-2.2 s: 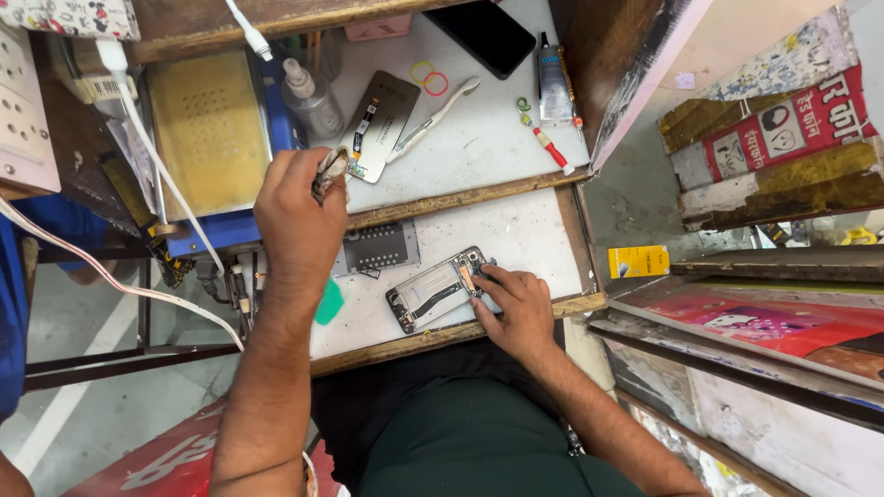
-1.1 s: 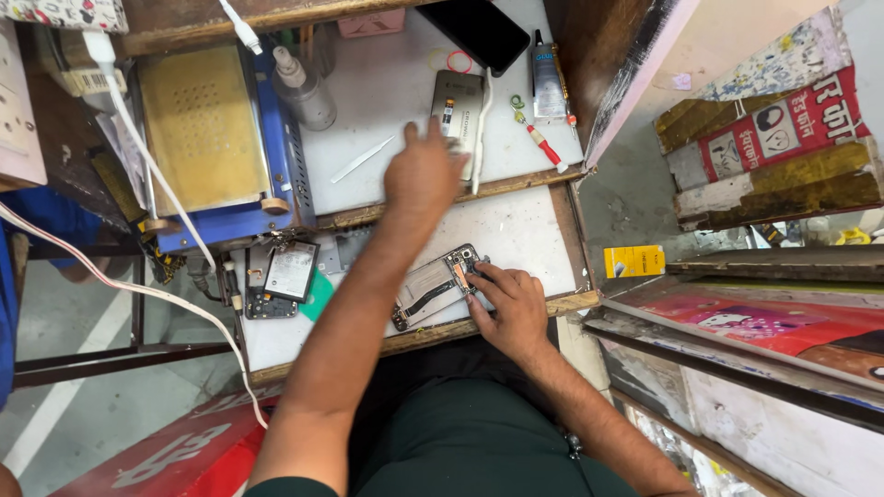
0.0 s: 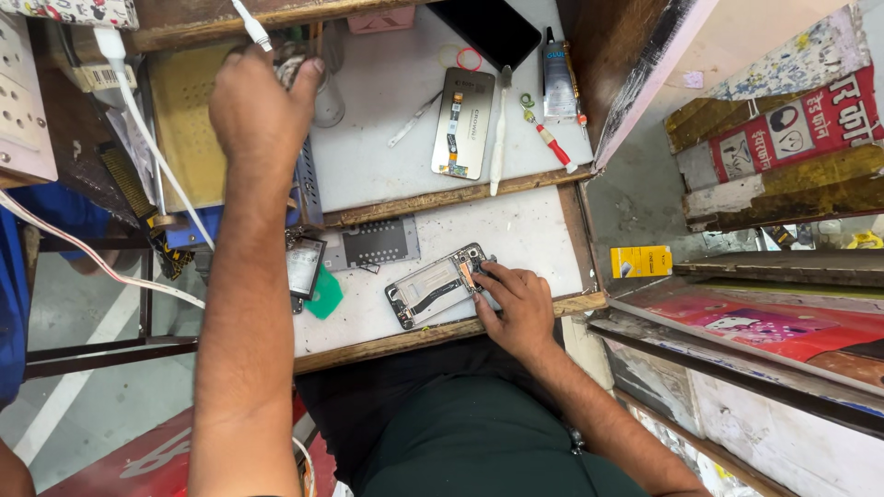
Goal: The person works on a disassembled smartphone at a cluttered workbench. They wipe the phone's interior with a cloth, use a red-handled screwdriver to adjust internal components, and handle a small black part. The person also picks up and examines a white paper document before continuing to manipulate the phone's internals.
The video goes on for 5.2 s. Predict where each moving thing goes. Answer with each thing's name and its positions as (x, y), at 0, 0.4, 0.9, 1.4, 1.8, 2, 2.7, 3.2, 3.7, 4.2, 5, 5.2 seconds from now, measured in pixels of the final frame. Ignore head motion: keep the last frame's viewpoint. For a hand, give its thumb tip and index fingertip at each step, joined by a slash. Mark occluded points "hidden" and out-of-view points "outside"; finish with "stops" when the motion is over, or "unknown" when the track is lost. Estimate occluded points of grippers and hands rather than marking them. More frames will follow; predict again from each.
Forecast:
crumpled stained cloth: (289, 69) (287, 56) (302, 65) (338, 50) (336, 48) (340, 53) (440, 258) (462, 296) (472, 291) stops
disassembled smartphone frame: (437, 286) (437, 286) (437, 286) (437, 286) (437, 286) (437, 286) (445, 315) (424, 300) (441, 292) (453, 285) (464, 287) (461, 288)
left hand: (310, 70)/(270, 56) (304, 61)/(291, 44) (318, 66)/(296, 51) (334, 54)/(321, 32) (329, 52)/(322, 40) (332, 51)/(330, 39) (448, 260)/(447, 247) (466, 302)/(465, 284) (461, 295)/(469, 280) (473, 305)/(475, 285) (453, 296)/(472, 274) (469, 295)/(479, 285)
right hand: (478, 297)/(477, 275) (477, 297)/(476, 276) (478, 297)/(477, 276) (478, 296)/(476, 275) (480, 297)/(479, 276) (480, 295)/(477, 274) (482, 295)/(479, 274) (486, 302)/(482, 278) (491, 296)/(489, 281) (495, 293)/(497, 273) (504, 285)/(511, 261) (507, 286)/(514, 260)

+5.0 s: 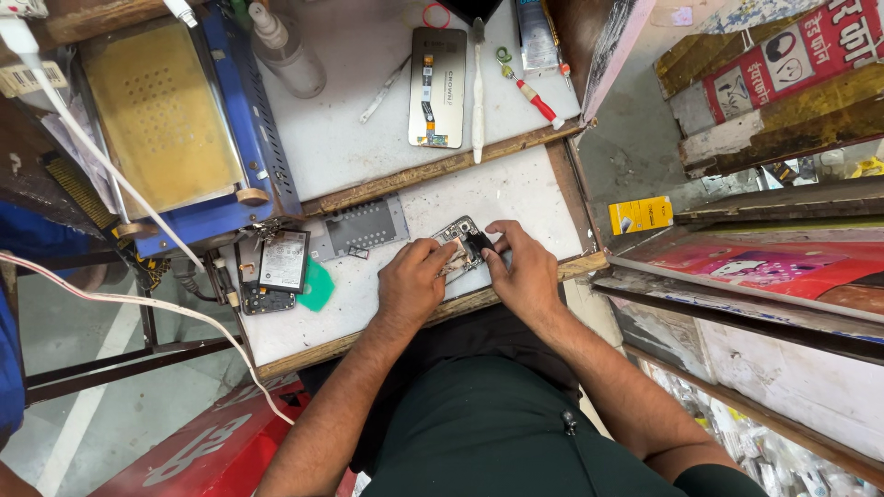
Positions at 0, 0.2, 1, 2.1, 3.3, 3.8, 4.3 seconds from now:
left hand: (437, 270)/(453, 245) (453, 266)/(461, 255) (465, 271)/(468, 253) (447, 266)/(455, 241) (463, 275)/(474, 253) (456, 274)/(465, 248) (456, 278)/(465, 249)
right hand: (487, 252)/(491, 227) (489, 253)/(494, 226) (489, 253)/(484, 230) (485, 253)/(492, 247) (494, 252)/(500, 255) stops

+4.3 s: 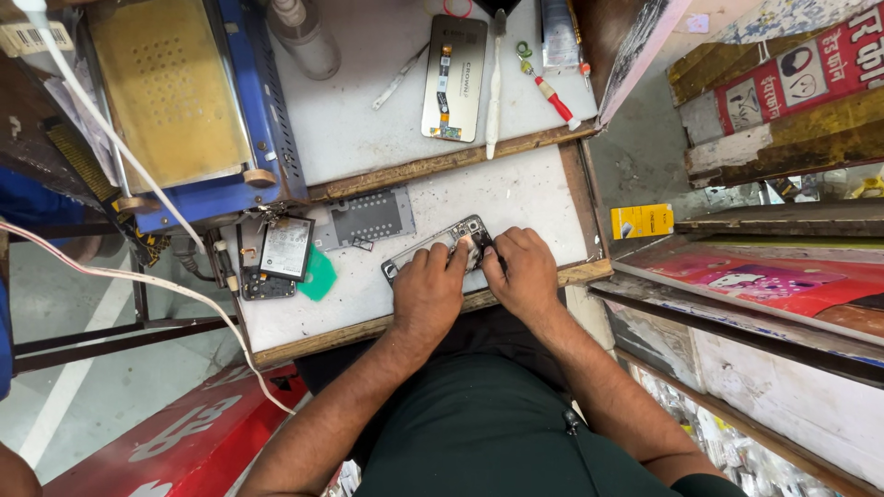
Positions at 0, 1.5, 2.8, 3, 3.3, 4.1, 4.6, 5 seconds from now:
crumpled stained cloth: (467, 250) (471, 263) (481, 270) (483, 267) (483, 261) (481, 266) (477, 262) (467, 253)
left hand: (453, 271)/(463, 243) (461, 275)/(473, 254) (466, 279)/(479, 258) (470, 282)/(480, 251) (470, 276)/(481, 248) (466, 281)/(473, 249) (466, 276)/(469, 249) (459, 276)/(462, 248)
right hand: (489, 251)/(496, 253) (491, 246)/(497, 248) (484, 297)/(483, 287) (485, 295)/(486, 285) stops

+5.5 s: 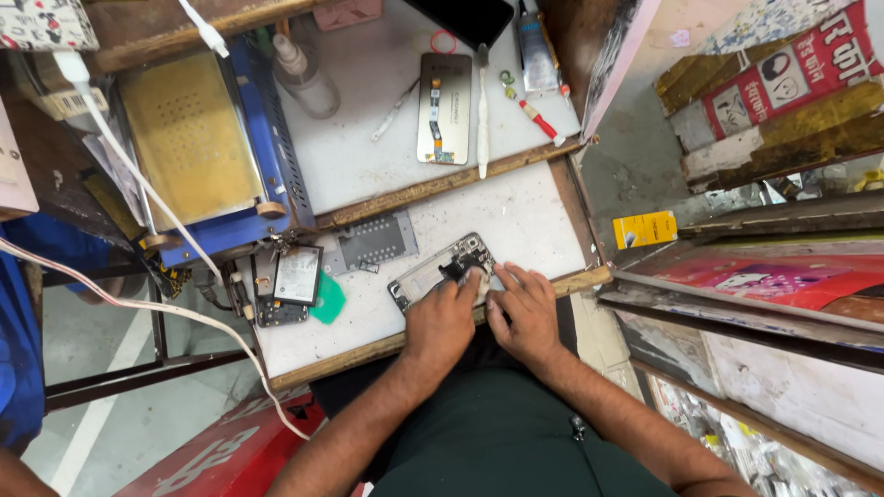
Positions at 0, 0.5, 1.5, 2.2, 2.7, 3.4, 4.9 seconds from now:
crumpled stained cloth: (478, 282) (401, 281) (411, 281) (413, 278) (414, 278) (466, 275) (347, 153)
left hand: (469, 293)/(475, 268) (410, 287)/(406, 265) (425, 281)/(419, 260) (424, 278)/(419, 256) (425, 279)/(420, 257) (459, 287)/(470, 266) (451, 314)/(427, 264)
right hand: (492, 299)/(493, 292) (478, 308)/(480, 284) (454, 294)/(450, 249) (483, 258)/(458, 244) (462, 277)/(454, 249) (498, 267)/(502, 251) (499, 245)/(502, 223)

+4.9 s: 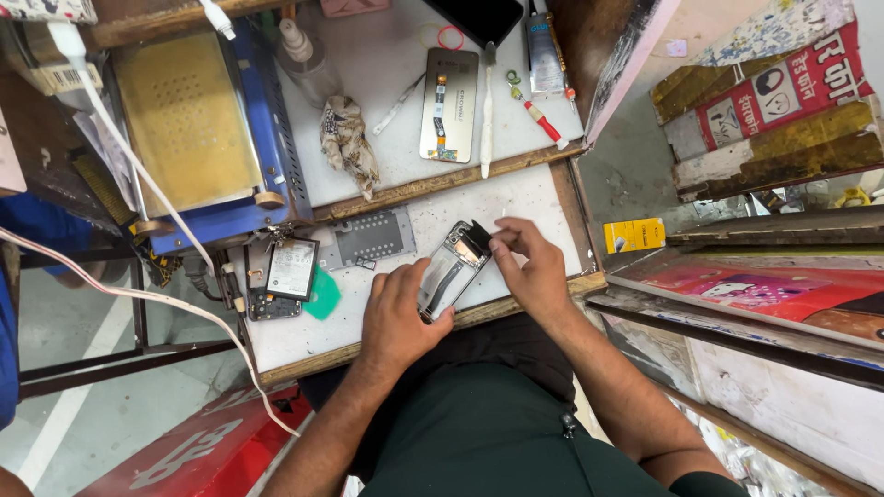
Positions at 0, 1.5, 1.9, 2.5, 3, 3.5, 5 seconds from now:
disassembled smartphone frame: (450, 272) (453, 302) (464, 308) (463, 306) (450, 293) (439, 283) (379, 274)
left hand: (445, 310)/(423, 260) (403, 339)/(461, 308) (429, 353)/(463, 320) (424, 346)/(466, 317) (397, 320)/(453, 299) (381, 303)/(438, 288) (376, 310)/(336, 205)
right hand: (496, 244)/(500, 221) (499, 271)/(494, 227) (501, 267)/(494, 227) (507, 255)/(497, 229) (497, 240)/(516, 195) (483, 258)/(496, 203) (451, 286)/(435, 275)

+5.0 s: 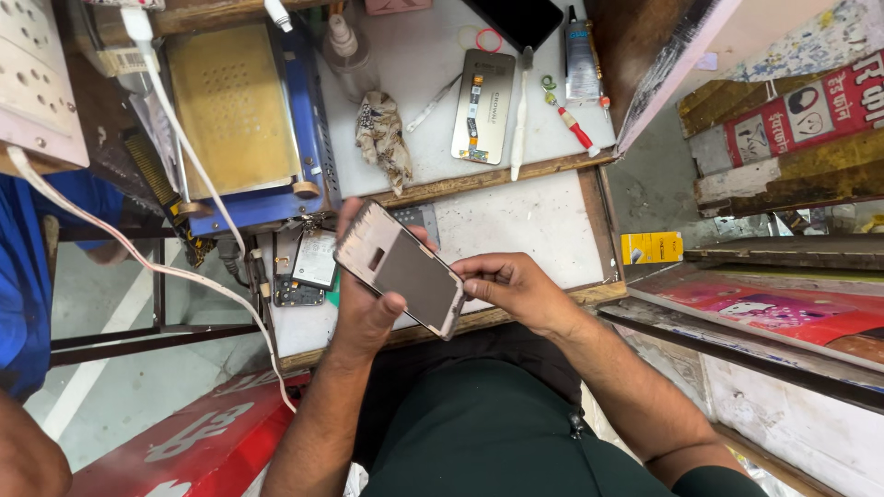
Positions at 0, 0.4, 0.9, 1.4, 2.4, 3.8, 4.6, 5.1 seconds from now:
disassembled smartphone frame: (401, 269) (393, 264) (444, 293) (446, 298) (443, 288) (447, 266) (478, 269) (478, 267)
left hand: (399, 304)/(363, 199) (367, 280)/(347, 197) (419, 292)/(422, 217) (426, 295)/(432, 225) (416, 280)/(431, 221) (411, 258)/(441, 227) (444, 272)/(443, 263) (440, 269)/(441, 254)
right hand: (468, 286)/(453, 274) (465, 297)/(456, 283) (486, 203)/(485, 186) (475, 237)/(461, 215) (473, 256)/(460, 210) (470, 270)/(468, 232) (489, 276)/(486, 256) (491, 269)/(482, 254)

